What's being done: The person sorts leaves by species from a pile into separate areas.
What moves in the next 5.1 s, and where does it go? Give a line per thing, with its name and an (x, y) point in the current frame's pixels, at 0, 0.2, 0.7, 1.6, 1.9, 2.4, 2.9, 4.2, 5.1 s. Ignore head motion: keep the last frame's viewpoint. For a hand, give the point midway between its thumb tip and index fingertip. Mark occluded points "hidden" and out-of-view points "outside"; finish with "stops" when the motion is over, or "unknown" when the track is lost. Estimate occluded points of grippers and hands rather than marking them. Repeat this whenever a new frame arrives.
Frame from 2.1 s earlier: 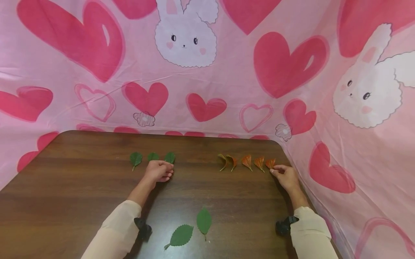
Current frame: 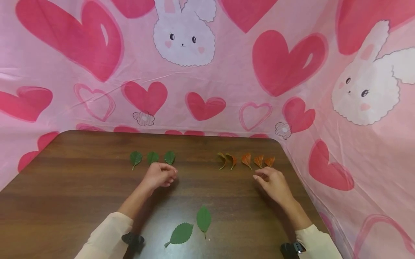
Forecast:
left hand: (176, 174) (176, 174) (174, 177) (175, 193) (173, 200) (171, 213) (169, 231) (166, 247) (170, 240)
right hand: (256, 177) (249, 179) (239, 184) (223, 198) (219, 202) (214, 209) (206, 222) (201, 242) (206, 229)

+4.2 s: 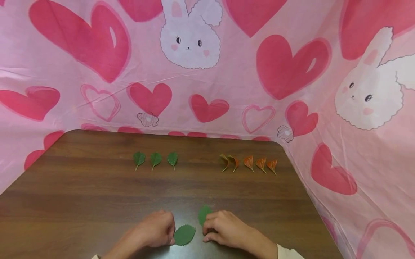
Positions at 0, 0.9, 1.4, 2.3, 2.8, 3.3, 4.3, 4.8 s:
broad serrated green leaf: (184, 235) (187, 234) (186, 236) (187, 218) (183, 202) (176, 194) (151, 178) (141, 172)
narrower oval green leaf: (205, 215) (199, 220) (202, 214) (204, 207) (205, 200) (206, 191) (214, 176) (206, 173)
left hand: (169, 247) (173, 241) (174, 238) (176, 228) (175, 218) (170, 211) (147, 195) (137, 189)
right hand: (203, 242) (209, 230) (210, 221) (213, 215) (212, 207) (211, 203) (217, 190) (208, 187)

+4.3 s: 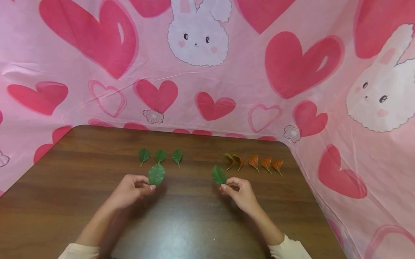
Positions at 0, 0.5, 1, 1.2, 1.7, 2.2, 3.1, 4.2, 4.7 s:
broad serrated green leaf: (156, 175) (146, 169) (133, 164) (129, 163) (121, 160) (117, 156) (125, 153) (130, 153) (129, 153)
narrower oval green leaf: (219, 175) (211, 172) (198, 170) (196, 169) (187, 166) (184, 163) (188, 156) stops
left hand: (152, 192) (142, 185) (131, 179) (127, 177) (118, 172) (113, 167) (121, 162) (125, 162) (126, 163)
right hand: (222, 189) (213, 186) (200, 183) (198, 181) (189, 178) (186, 175) (188, 163) stops

